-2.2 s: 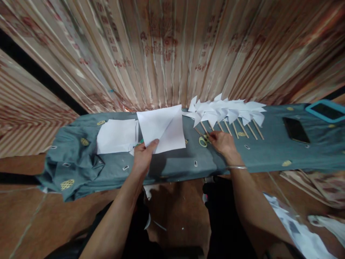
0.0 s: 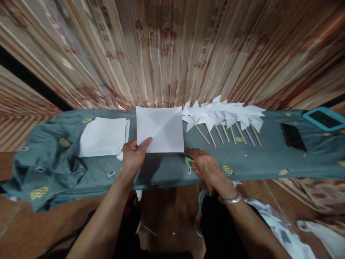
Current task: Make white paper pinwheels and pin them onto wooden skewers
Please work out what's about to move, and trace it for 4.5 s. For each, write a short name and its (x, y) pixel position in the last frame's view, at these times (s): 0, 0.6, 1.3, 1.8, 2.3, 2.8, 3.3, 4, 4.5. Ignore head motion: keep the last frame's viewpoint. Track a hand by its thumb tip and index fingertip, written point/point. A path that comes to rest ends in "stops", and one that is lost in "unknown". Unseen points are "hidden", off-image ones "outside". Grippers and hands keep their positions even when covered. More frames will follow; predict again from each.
creased white paper square: (160, 129) (148, 123) (148, 124) (148, 126) (157, 131) (157, 136) (161, 140) (158, 133) (161, 135)
green-handled scissors: (189, 160) (184, 153) (172, 167) (183, 162) (180, 162) (179, 164) (182, 162) stops
left hand: (153, 139)/(150, 138) (140, 134)/(140, 135) (140, 136)/(140, 136) (137, 135)/(136, 137) (145, 137)/(144, 135) (147, 140)/(144, 135) (150, 144)/(150, 138) (145, 139)/(143, 135) (148, 141)/(147, 137)
right hand: (195, 161)/(188, 153) (185, 161)/(182, 150) (173, 170)/(169, 164) (184, 166)/(175, 158) (180, 174)/(174, 162) (177, 170)/(174, 164) (182, 169)/(177, 165) stops

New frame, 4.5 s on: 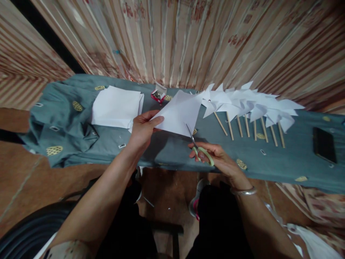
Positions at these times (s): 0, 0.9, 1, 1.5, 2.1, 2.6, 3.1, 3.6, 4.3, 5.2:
creased white paper square: (179, 114) (178, 115) (178, 115) (183, 120) (185, 122) (185, 121) (187, 122) (187, 123) (186, 124) (187, 140)
green-handled scissors: (196, 147) (195, 147) (195, 147) (195, 146) (196, 146) (196, 146) (197, 147) (197, 147) (197, 147) (227, 128)
left hand: (164, 117)/(162, 114) (164, 118)/(161, 114) (163, 118)/(160, 114) (168, 121)/(165, 117) (171, 124)/(168, 120) (171, 124)/(170, 122) (174, 128)/(172, 123) (173, 128)/(171, 123) (172, 127)/(171, 122) (175, 135)/(174, 127)
right hand: (195, 154)/(188, 148) (193, 158)/(188, 148) (193, 157)/(187, 148) (192, 157)/(187, 147) (193, 157)/(189, 150) (193, 155)/(192, 151) (194, 156)/(193, 152) (193, 156)/(194, 151) (193, 155)/(194, 152) (211, 141)/(221, 124)

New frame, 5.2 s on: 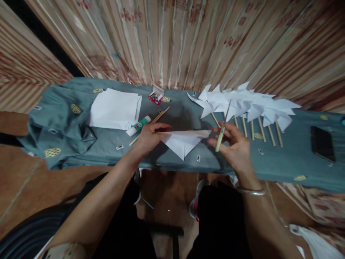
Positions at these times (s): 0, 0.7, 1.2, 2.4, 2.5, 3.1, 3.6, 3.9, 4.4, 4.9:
creased white paper square: (183, 141) (189, 126) (185, 120) (182, 106) (184, 105) (184, 108) (172, 114) (172, 108) (157, 100) (171, 105)
green-handled scissors: (223, 128) (219, 128) (214, 122) (208, 117) (210, 116) (211, 114) (202, 117) (196, 132) (189, 154) (190, 153)
left hand: (171, 135)/(171, 128) (181, 130)/(184, 130) (191, 140)/(186, 135) (184, 125)/(178, 121) (185, 126)/(179, 122) (204, 142)/(195, 130) (194, 130)/(187, 122) (180, 127)/(175, 116) (169, 116)/(161, 106) (179, 123)/(171, 116)
right hand: (207, 141)/(217, 124) (208, 133)/(214, 124) (204, 127)/(209, 119) (193, 122)/(199, 119) (195, 121)/(201, 118) (197, 119)/(203, 116) (190, 123)/(195, 118) (186, 132)/(190, 126) (182, 164)/(178, 157) (184, 161)/(179, 156)

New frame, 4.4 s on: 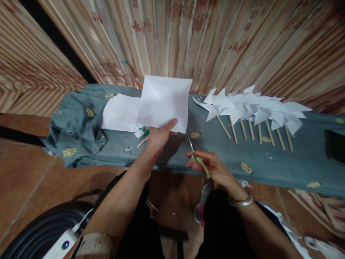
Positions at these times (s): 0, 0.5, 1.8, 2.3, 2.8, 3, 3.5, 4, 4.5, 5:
creased white paper square: (164, 104) (178, 109) (182, 111) (182, 110) (180, 110) (181, 110) (181, 111) (183, 113) (184, 115) (185, 114)
left hand: (176, 119)/(168, 110) (186, 126)/(178, 119) (188, 129)/(182, 123) (187, 128)/(182, 122) (186, 128)/(181, 121) (186, 128)/(180, 118) (186, 129)/(179, 117) (188, 133)/(183, 125) stops

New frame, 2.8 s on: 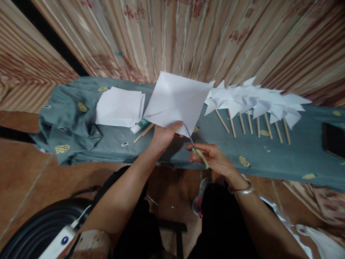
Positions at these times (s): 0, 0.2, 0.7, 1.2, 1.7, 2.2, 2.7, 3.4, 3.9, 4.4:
creased white paper square: (177, 103) (177, 103) (177, 104) (180, 106) (181, 108) (182, 107) (183, 108) (185, 110) stops
left hand: (183, 122)/(178, 115) (183, 122)/(177, 111) (183, 123)/(176, 110) (185, 127)/(181, 119) (186, 128)/(181, 123) (187, 129)/(181, 121) (187, 130)/(182, 122) (189, 132)/(183, 126) stops

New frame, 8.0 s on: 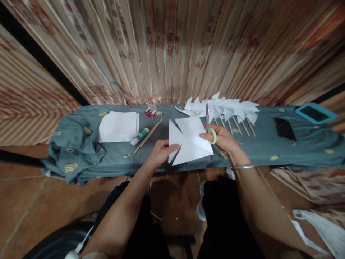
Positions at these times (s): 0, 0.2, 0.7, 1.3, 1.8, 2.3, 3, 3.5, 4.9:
creased white paper square: (189, 140) (190, 124) (167, 118) (162, 111) (168, 112) (168, 111) (167, 112) (169, 115) (177, 122)
green-handled scissors: (209, 127) (213, 120) (191, 117) (184, 149) (186, 148) (185, 149) (184, 149) (183, 148) (185, 145)
left hand: (181, 147)/(179, 149) (172, 135)/(174, 140) (174, 130)/(168, 130) (170, 128)/(163, 127) (175, 129)/(169, 128) (174, 129)/(169, 128) (173, 129)/(167, 127) (174, 130)/(168, 131) (179, 135)/(173, 135)
right hand: (199, 137)/(200, 131) (200, 126)/(205, 122) (179, 119)/(183, 121) (180, 155)/(173, 152) (182, 153)/(176, 152) (180, 154)/(175, 153) (178, 157)/(176, 152) (177, 155)/(175, 152) (177, 152)/(177, 150)

